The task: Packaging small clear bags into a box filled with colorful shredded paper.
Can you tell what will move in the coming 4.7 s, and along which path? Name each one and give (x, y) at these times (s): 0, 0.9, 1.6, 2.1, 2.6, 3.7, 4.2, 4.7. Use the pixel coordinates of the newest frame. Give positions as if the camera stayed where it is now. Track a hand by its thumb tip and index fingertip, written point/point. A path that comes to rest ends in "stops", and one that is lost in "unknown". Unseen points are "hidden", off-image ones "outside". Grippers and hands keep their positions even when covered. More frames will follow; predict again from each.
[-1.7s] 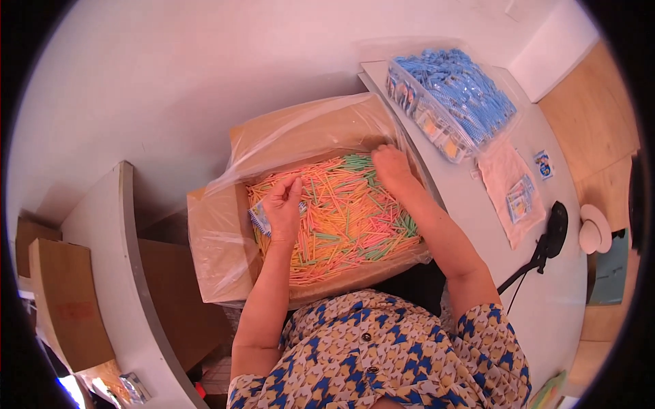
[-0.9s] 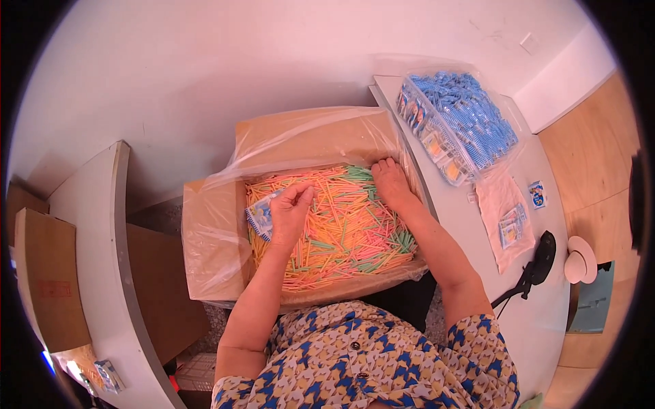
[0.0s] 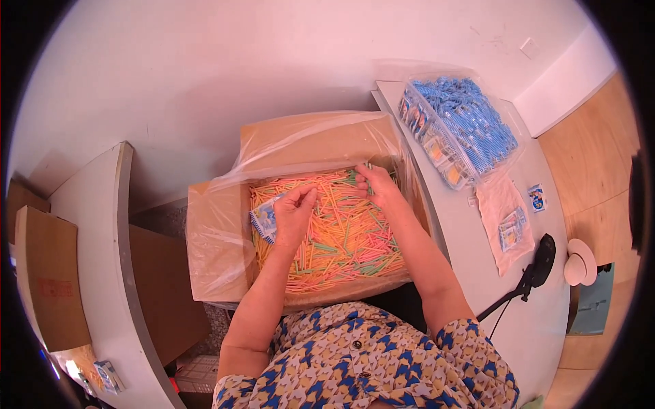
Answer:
bunch of green sticks: (365, 182) (346, 209) (338, 206) (322, 197) (340, 214) (278, 187) (278, 189) (319, 199)
left hand: (314, 192)/(316, 186) (349, 217)/(353, 212) (344, 212)/(349, 216) (330, 201)/(332, 207) (346, 232)/(348, 233) (287, 179)/(295, 193) (288, 180)/(298, 190) (329, 197)/(335, 205)
right hand: (358, 165)/(360, 171) (343, 191)/(333, 196) (352, 211)/(359, 217) (358, 188)/(360, 189) (330, 211)/(344, 212) (319, 197)/(324, 201) (318, 192)/(319, 190) (334, 212)/(328, 177)

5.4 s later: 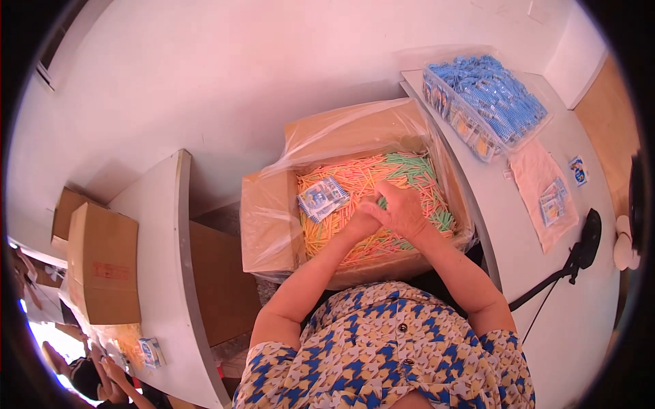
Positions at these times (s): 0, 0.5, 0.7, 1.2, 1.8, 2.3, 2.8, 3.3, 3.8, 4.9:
bunch of green sticks: (382, 203) (397, 233) (403, 233) (398, 244) (400, 218) (410, 239) (418, 192) (407, 186) (400, 185) hidden
small clear bag with blue print: (322, 198) (322, 198) (322, 198) (322, 197) (364, 201) (391, 198) (401, 203) (402, 198) (393, 190) (551, 204)
left hand: (395, 218)/(392, 204) (318, 200)/(311, 186) (319, 200)/(313, 186) (314, 191)/(312, 186) (359, 197)/(361, 196) (383, 194)/(385, 194) (391, 201)/(395, 195) (393, 199)/(397, 198) (384, 190)/(389, 188) (362, 176)/(365, 171)
right hand: (366, 201)/(382, 198) (397, 237)/(401, 237) (401, 233)/(405, 232) (391, 237)/(394, 237) (389, 211)/(397, 211) (404, 238)/(413, 236) (406, 175)/(419, 186) (396, 180)/(407, 179) (408, 193)/(408, 161) (561, 206)/(565, 197)

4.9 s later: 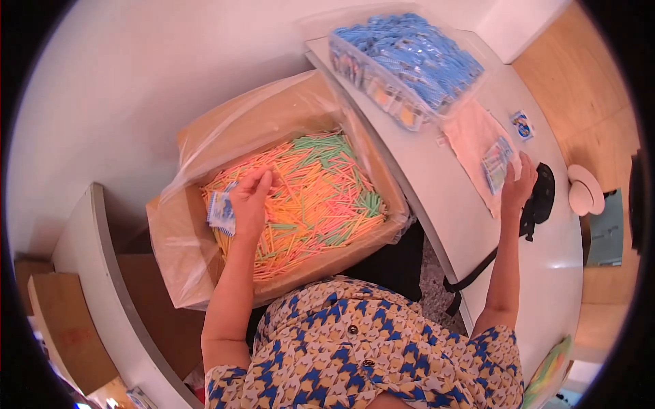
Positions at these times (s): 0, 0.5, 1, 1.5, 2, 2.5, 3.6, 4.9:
bunch of green sticks: hidden hidden hidden (318, 141) (313, 174) (322, 158) (322, 152) (337, 175)
left hand: (268, 174)/(270, 166) (261, 170)/(262, 162) (266, 168)/(268, 160) (264, 168)/(267, 160) (263, 165)/(265, 158) (262, 165)/(265, 159) (259, 163)/(264, 159) (237, 207)/(231, 186)
right hand: (509, 167)/(513, 157) (340, 147)/(337, 146) (336, 139)/(337, 136) (312, 134)/(310, 140) (311, 179)/(317, 169) (322, 160)/(321, 152) (313, 149)/(313, 152) (319, 178)/(327, 193)

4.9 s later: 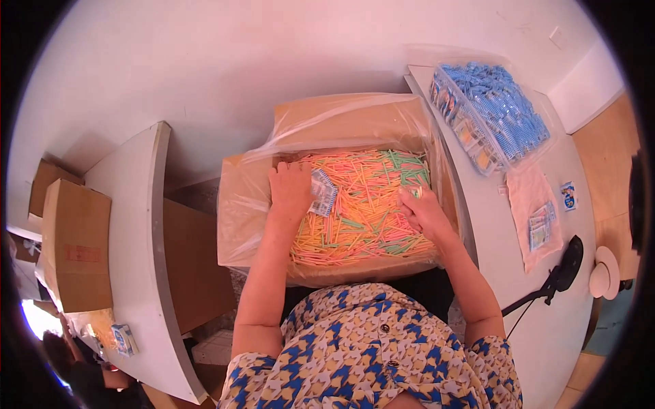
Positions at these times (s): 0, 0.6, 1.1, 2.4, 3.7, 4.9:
bunch of green sticks: (417, 192) (369, 204) (397, 191) (426, 190) (486, 217) hidden
small clear bag with blue print: (321, 192) (317, 190) (367, 200) (392, 198) (489, 213) (535, 225)
left hand: (312, 192)/(313, 171) (312, 192)/(312, 188) (365, 194)/(367, 201) (380, 200)/(384, 195) (366, 192)/(372, 185) (363, 172)/(367, 166)
right hand: (401, 190)/(402, 205) (357, 209)/(360, 207) (378, 193)/(382, 191) (416, 172)/(416, 182) (493, 211)/(495, 201) (398, 248)/(394, 237)

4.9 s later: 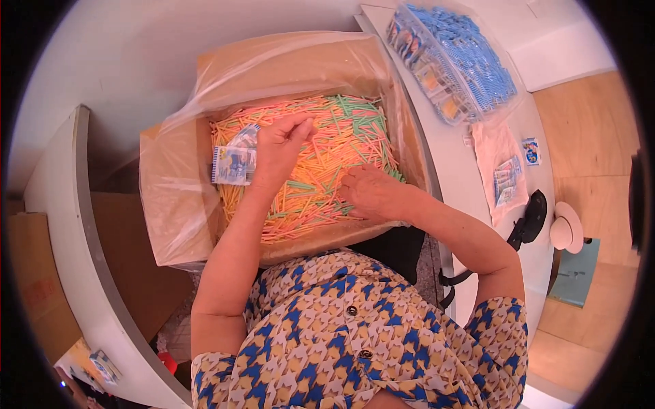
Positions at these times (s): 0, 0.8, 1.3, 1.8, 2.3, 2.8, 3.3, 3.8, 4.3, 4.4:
bunch of green sticks: hidden (355, 162) (356, 154) (308, 140) (309, 141) (325, 141) (309, 135) (293, 128) (304, 141) (305, 148)
left hand: (307, 123)/(311, 115) (320, 134)/(322, 133) (328, 139)/(331, 140) (313, 128)/(333, 136) (309, 123)/(327, 133) (333, 136)/(336, 149) (320, 123)/(326, 138) (307, 119)/(315, 135) (319, 129)/(332, 135) (320, 132)/(329, 138)
right hand: (355, 207)/(349, 195) (361, 174)/(367, 171) (354, 164)/(354, 173) (312, 159)/(308, 162) (346, 143)/(342, 138) (327, 118)/(323, 114) (335, 132)/(336, 130) (346, 180)/(343, 178) (330, 152)/(328, 125) (323, 174)/(311, 124)

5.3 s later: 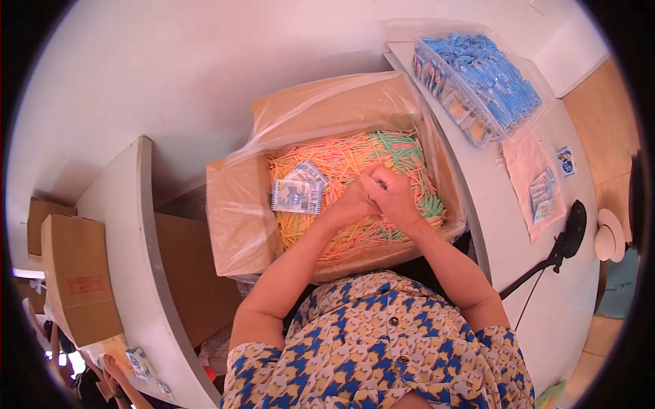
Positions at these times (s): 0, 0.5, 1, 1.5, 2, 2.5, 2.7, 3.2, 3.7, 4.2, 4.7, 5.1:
bunch of green sticks: (381, 186) (393, 193) (386, 218) (384, 218) (387, 218) (390, 222) (397, 219) (414, 190) (400, 176) hidden hidden hidden
small clear bag with blue print: (296, 196) (296, 196) (296, 196) (302, 204) (300, 184) (315, 179) (356, 176) (387, 195) (389, 186) (405, 190) (542, 195) (537, 194)
left hand: (382, 204)/(386, 170) (357, 199)/(361, 183) (293, 198)/(294, 179) (293, 204)/(297, 188) (287, 187)/(285, 178) (301, 168)/(304, 161) (346, 180)/(349, 177) (376, 198)/(380, 190) (377, 194)/(381, 190) (362, 185)/(369, 185) (349, 169)/(352, 161) (340, 169)/(343, 162)
right hand: (365, 180)/(372, 185) (383, 185)/(390, 189) (385, 222)/(389, 221) (385, 218)/(390, 218) (384, 217)/(391, 218) (384, 216)/(392, 216) (387, 208)/(393, 211) (405, 168)/(411, 181) (394, 169)/(402, 168) (420, 194)/(419, 179) (547, 208)/(548, 203) (539, 208)/(542, 206)

